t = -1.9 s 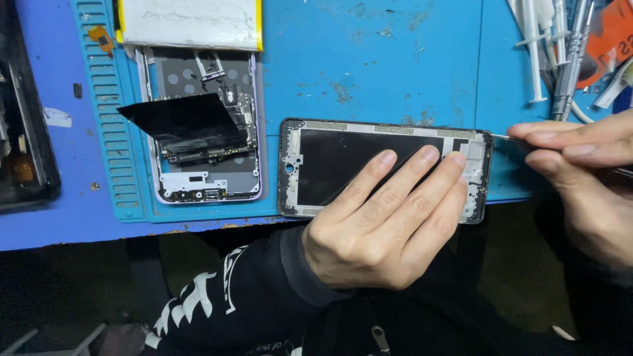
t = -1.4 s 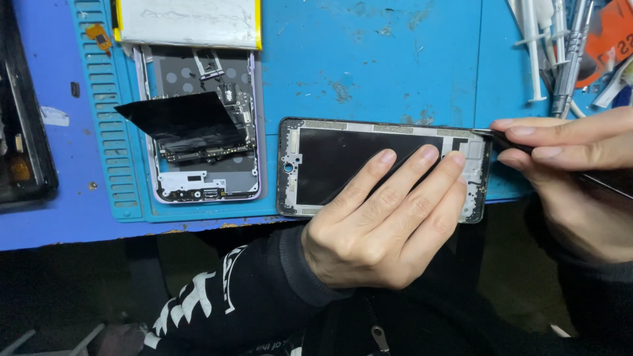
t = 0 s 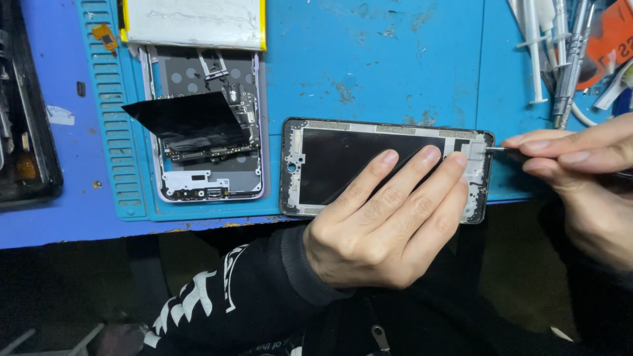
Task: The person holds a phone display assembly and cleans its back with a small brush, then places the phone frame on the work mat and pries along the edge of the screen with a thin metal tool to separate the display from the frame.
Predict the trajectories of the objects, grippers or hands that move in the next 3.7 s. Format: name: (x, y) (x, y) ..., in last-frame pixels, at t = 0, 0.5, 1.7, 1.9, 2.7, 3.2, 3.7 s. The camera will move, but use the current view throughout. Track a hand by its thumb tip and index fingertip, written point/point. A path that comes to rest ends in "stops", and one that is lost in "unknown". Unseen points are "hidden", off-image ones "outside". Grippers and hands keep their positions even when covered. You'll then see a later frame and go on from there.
black curved tweezers: (579, 165) hidden (508, 198) (509, 195) (571, 167) (522, 180) (500, 187)
left hand: (440, 196)/(454, 177) (436, 197)/(452, 180) (435, 210)/(454, 177) (435, 208)/(455, 179) (440, 200)/(452, 178) (445, 204)/(444, 192) (450, 207)/(445, 192)
right hand: (533, 162)/(525, 152) (566, 197)/(581, 157) (515, 164)/(484, 132) (517, 161)/(494, 135) (536, 151)/(556, 138) (531, 174)/(483, 128) (532, 162)/(491, 126)

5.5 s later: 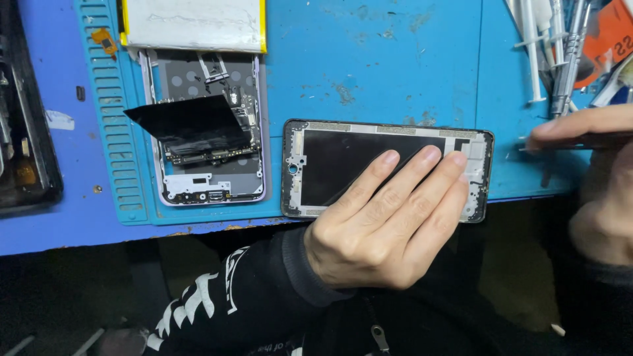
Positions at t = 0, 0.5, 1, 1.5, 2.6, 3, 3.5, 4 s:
black curved tweezers: (598, 141) (592, 194) (620, 175) (574, 152) (588, 147) (582, 204) (576, 183) (571, 160)
left hand: (451, 196)/(458, 176) (449, 197)/(461, 176) (442, 194)/(456, 176) (440, 194)/(453, 175) (439, 196)/(456, 177) (445, 199)/(455, 181) (438, 200)/(456, 182) (437, 202)/(456, 178)
right hand: (627, 132)/(554, 140) (534, 190)/(560, 164) (603, 165)/(584, 163) (543, 150)/(564, 148) (610, 133)/(584, 142) (529, 194)/(560, 173) unknown

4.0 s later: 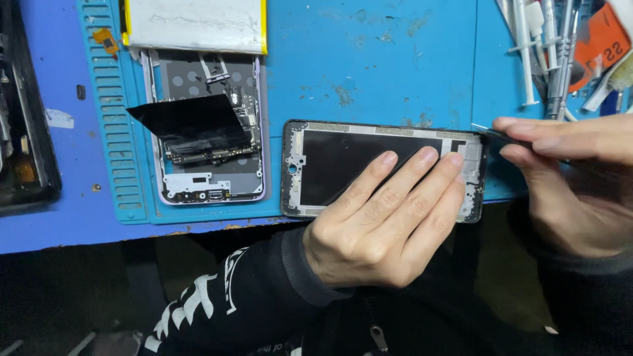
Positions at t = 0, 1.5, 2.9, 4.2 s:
black curved tweezers: (564, 157) (546, 180) (550, 184) (553, 182)
right hand: (514, 147)/(550, 147) (492, 152)/(503, 155) (494, 158)/(522, 156) (497, 153)/(506, 155)

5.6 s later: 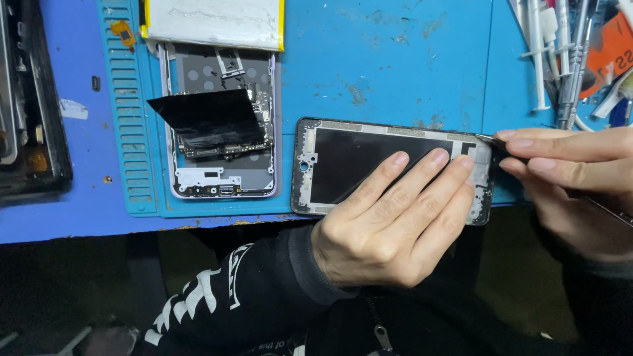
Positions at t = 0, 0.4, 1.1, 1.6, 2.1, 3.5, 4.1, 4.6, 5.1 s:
phone display assembly: (394, 171) (393, 170) (393, 171) (394, 170) (395, 170) (396, 181) (404, 186) (419, 191) (414, 186)
black curved tweezers: (564, 185) (557, 190) (608, 134) (584, 160) (584, 158) outside outside outside outside
thin metal pry tool: (566, 111) (566, 111) (566, 111) (566, 111) (566, 111) (566, 111) (570, 118) (563, 124) outside
left hand: (444, 200)/(462, 178) (444, 200)/(463, 178) (445, 199)/(462, 180) (451, 199)/(462, 179) (453, 198)/(465, 178) (458, 206)/(475, 189) (459, 214)/(479, 192) (457, 244)/(485, 226) (466, 234)/(486, 218)
right hand: (512, 157)/(515, 155) (503, 155)/(519, 157) (595, 143)/(583, 137) (548, 154)/(588, 147) (544, 145)/(565, 148) outside (565, 131)/(597, 119) (561, 127)/(584, 123) (619, 131)/(607, 116)

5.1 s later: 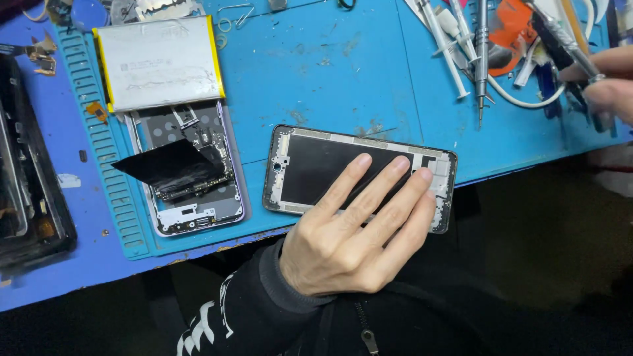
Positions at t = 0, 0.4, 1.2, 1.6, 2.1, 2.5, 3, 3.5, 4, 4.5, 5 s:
thin metal pry tool: (579, 57) (563, 137) (530, 208) (528, 208) (526, 213) (525, 205) (538, 199) (523, 201) (534, 203) (518, 197) (547, 190)
left hand: (413, 214)/(426, 197) (413, 203)/(424, 184) (402, 209)/(418, 183) (400, 211)/(416, 183) (401, 212)/(420, 184) (397, 216)/(415, 190) (394, 216)/(414, 187) (393, 215)/(413, 190) (395, 217)/(417, 190) (393, 218)/(414, 191) (394, 217)/(419, 191)
right hand: (565, 96)/(554, 84) (507, 134)/(490, 132) (488, 182)/(479, 178) (492, 182)/(471, 176) (498, 184)/(472, 170) (496, 179)/(469, 171) (495, 179)/(480, 174) (498, 177)/(472, 167) (502, 183)/(479, 176) (492, 176)/(482, 169) (502, 169)/(483, 160)

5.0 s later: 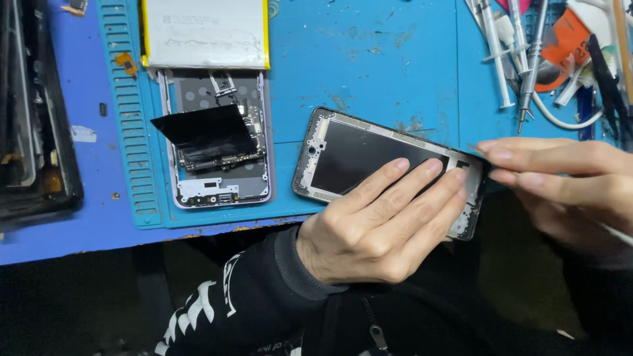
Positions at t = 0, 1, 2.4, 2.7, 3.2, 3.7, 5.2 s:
thin metal pry tool: (564, 203) (559, 214) (559, 205) (553, 206) (545, 207) (560, 213) (545, 206)
right hand: (522, 178)/(503, 166) (532, 194)/(512, 186) (499, 169)/(522, 173) (489, 181)/(505, 179) (488, 181)/(501, 173) (499, 186)/(513, 184) (476, 181)/(497, 179)

